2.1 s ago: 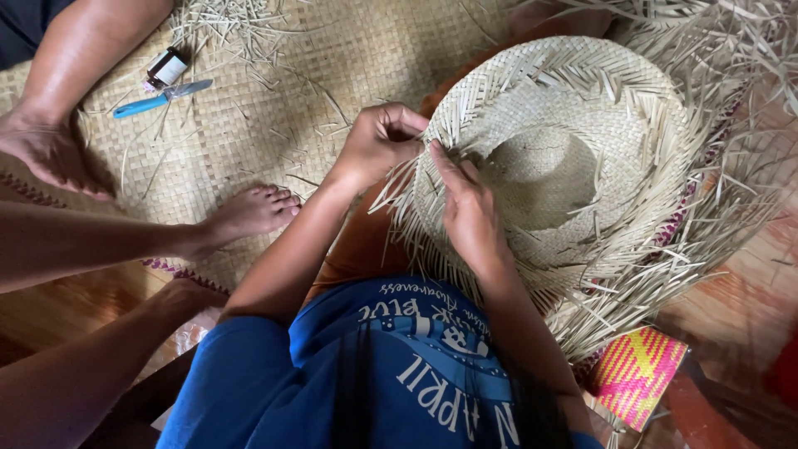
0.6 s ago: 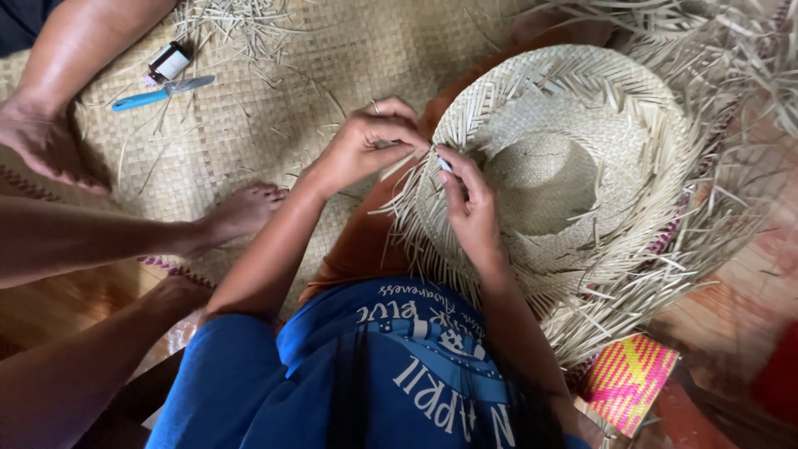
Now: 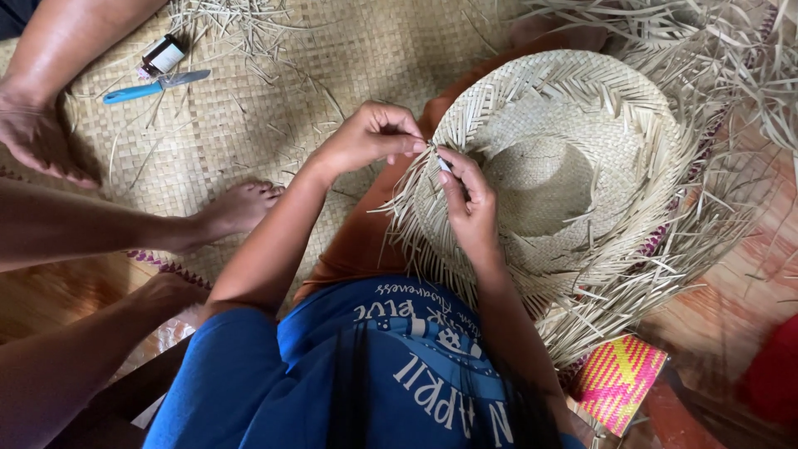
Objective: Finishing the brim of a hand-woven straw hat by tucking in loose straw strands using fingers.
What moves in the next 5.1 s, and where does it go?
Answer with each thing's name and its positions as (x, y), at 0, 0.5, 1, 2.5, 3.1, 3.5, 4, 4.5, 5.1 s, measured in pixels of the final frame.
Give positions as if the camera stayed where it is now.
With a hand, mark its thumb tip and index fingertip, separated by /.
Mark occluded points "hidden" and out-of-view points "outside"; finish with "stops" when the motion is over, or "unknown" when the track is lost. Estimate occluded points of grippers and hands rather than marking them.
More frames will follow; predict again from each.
small white weaving tool: (444, 165) (443, 165) (441, 167) (440, 176) hidden hidden hidden (524, 221) (539, 162)
left hand: (421, 148)/(421, 144) (425, 145)/(427, 143) (422, 144)/(424, 144) (436, 157)/(429, 145) (431, 148)/(431, 138) (431, 137)/(430, 134) (431, 138)/(435, 134) (444, 149)/(451, 149) (451, 153)/(454, 152)
right hand: (441, 174)/(436, 151) (441, 174)/(437, 150) (439, 175)/(434, 142) (445, 188)/(439, 157) (467, 211)/(443, 169) (469, 225)/(445, 189) (466, 221)/(448, 178) (500, 204)/(517, 180) (511, 140)/(514, 139)

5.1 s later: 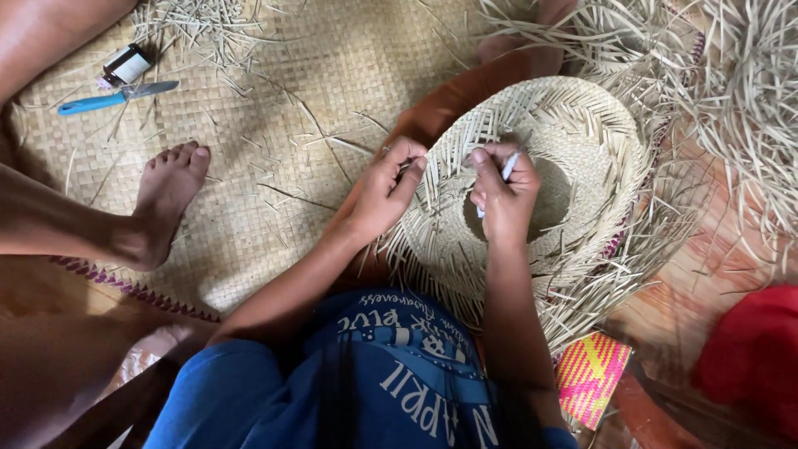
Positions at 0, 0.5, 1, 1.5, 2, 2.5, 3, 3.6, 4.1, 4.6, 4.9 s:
woven straw hat: (522, 193) (516, 194) (510, 193) (484, 194) (483, 194) (483, 193) (482, 199) (487, 206) (487, 195) (493, 193) (495, 193)
small white weaving tool: (506, 170) (497, 164) (464, 149) (442, 174) (419, 201) (410, 200) (406, 204) (411, 215) hidden hidden hidden
left hand: (424, 162)/(427, 161) (430, 168)/(420, 164) (419, 169)/(413, 168) (373, 175)/(380, 173) (384, 166)/(383, 157) (373, 154)/(377, 166) (389, 166)/(381, 174) (389, 178)/(384, 181) (376, 180)/(377, 179) stops
right hand: (480, 149)/(483, 148) (468, 151)/(467, 148) (469, 158)/(464, 146) (406, 213)/(384, 175) (392, 199)/(401, 184) (379, 190)/(393, 189) (379, 200)/(392, 209) (390, 208)/(397, 209) (404, 214)/(380, 180) (416, 222)/(387, 181) (418, 221)/(391, 180)

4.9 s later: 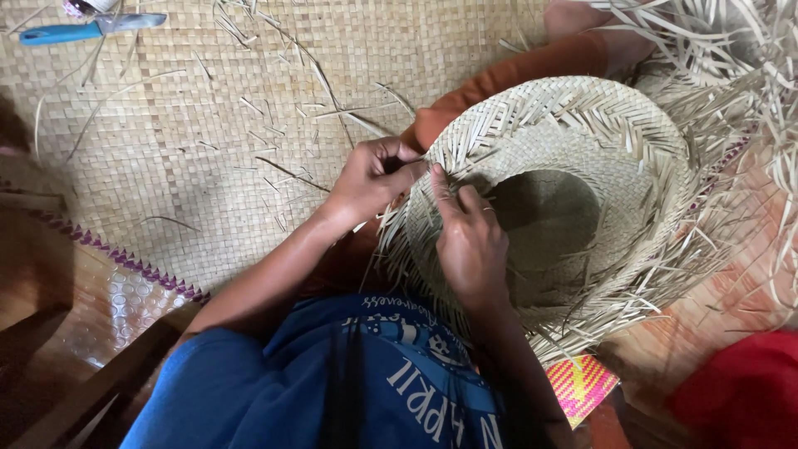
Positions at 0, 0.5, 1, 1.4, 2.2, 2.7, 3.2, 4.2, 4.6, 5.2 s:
left hand: (423, 170)/(425, 166) (416, 158)/(416, 164) (418, 161)/(417, 169) (421, 170)/(420, 168) (424, 167)/(425, 162) (421, 173)/(424, 167) (415, 164)/(424, 169) (400, 181)/(411, 179) (398, 163)/(413, 158) (406, 185)/(411, 181)
right hand: (453, 216)/(433, 168) (437, 203)/(425, 171) (444, 203)/(431, 170) (441, 205)/(433, 169) (448, 202)/(434, 171) (446, 209)/(431, 168) (445, 201)/(435, 179) (432, 195)/(429, 184) stops

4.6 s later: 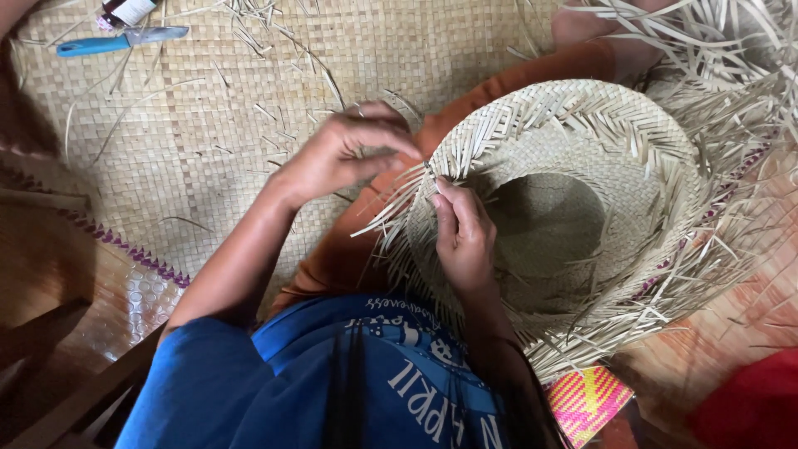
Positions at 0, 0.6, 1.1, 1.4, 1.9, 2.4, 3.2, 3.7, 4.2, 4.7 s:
woven straw hat: (555, 208) (556, 207) (555, 208) (556, 208) (547, 211) (552, 209) (549, 203) (554, 204) (552, 197) (548, 193)
left hand: (401, 163)/(416, 159) (409, 186)/(414, 182) (417, 169)/(422, 165) (419, 169)/(423, 163) (431, 148)/(419, 170) (429, 166)/(430, 166) (424, 143)/(422, 145) (434, 158)/(428, 156) (435, 161)/(430, 153) (422, 168)/(423, 163)
right hand: (437, 199)/(436, 184) (439, 198)/(439, 184) (438, 199)/(438, 185) (438, 200)/(439, 185) (435, 202)/(433, 187) (438, 197)/(431, 178) (458, 265)/(440, 210) (463, 255)/(440, 211) (463, 227)/(445, 194) (452, 206)/(435, 168)

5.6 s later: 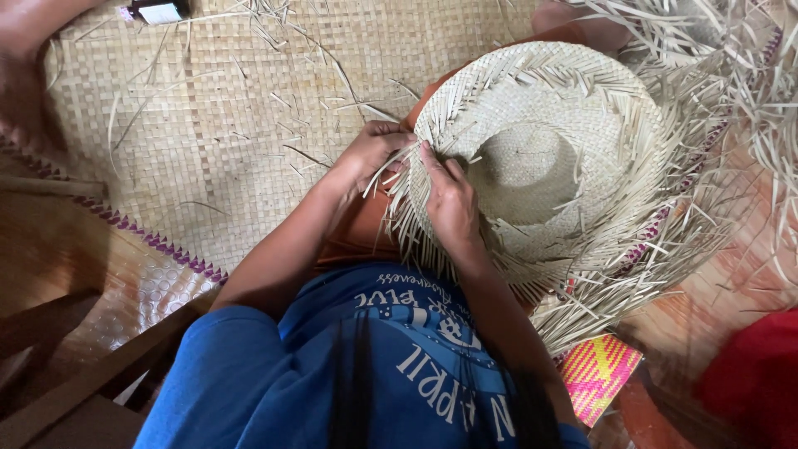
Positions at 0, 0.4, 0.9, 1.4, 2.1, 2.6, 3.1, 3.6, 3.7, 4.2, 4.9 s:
left hand: (412, 137)/(414, 141) (417, 148)/(414, 144) (416, 155)/(412, 148) (405, 142)/(410, 141) (391, 119)/(400, 133) (413, 159)/(416, 155) (397, 153)/(396, 152) (409, 148)/(412, 146) (414, 143)/(414, 138) stops

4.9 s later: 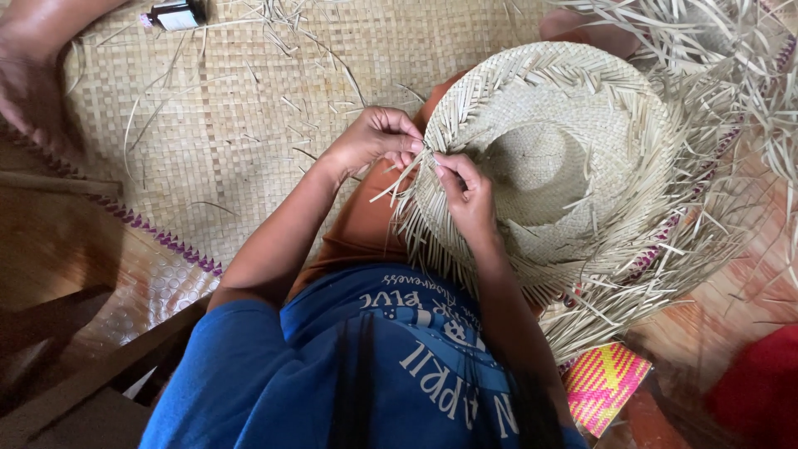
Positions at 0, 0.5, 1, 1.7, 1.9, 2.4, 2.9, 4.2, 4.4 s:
woven straw hat: (544, 167) (549, 170) (541, 170) (529, 156) (550, 177) (546, 163) (550, 160) (546, 155) (544, 157)
left hand: (418, 147)/(416, 138) (426, 155)/(423, 149) (416, 151)/(419, 133) (402, 133)/(398, 126) (438, 140)/(436, 140) (436, 148)/(430, 139) (431, 153)/(428, 139) (421, 143)/(422, 132) (420, 144)/(420, 135)
right hand: (436, 170)/(432, 157) (438, 169)/(431, 157) (443, 171)/(437, 152) (456, 197)/(438, 152) (470, 215)/(452, 172) (470, 193)/(458, 158) (460, 179)/(432, 154) (446, 171)/(429, 145) (442, 169)/(427, 145)

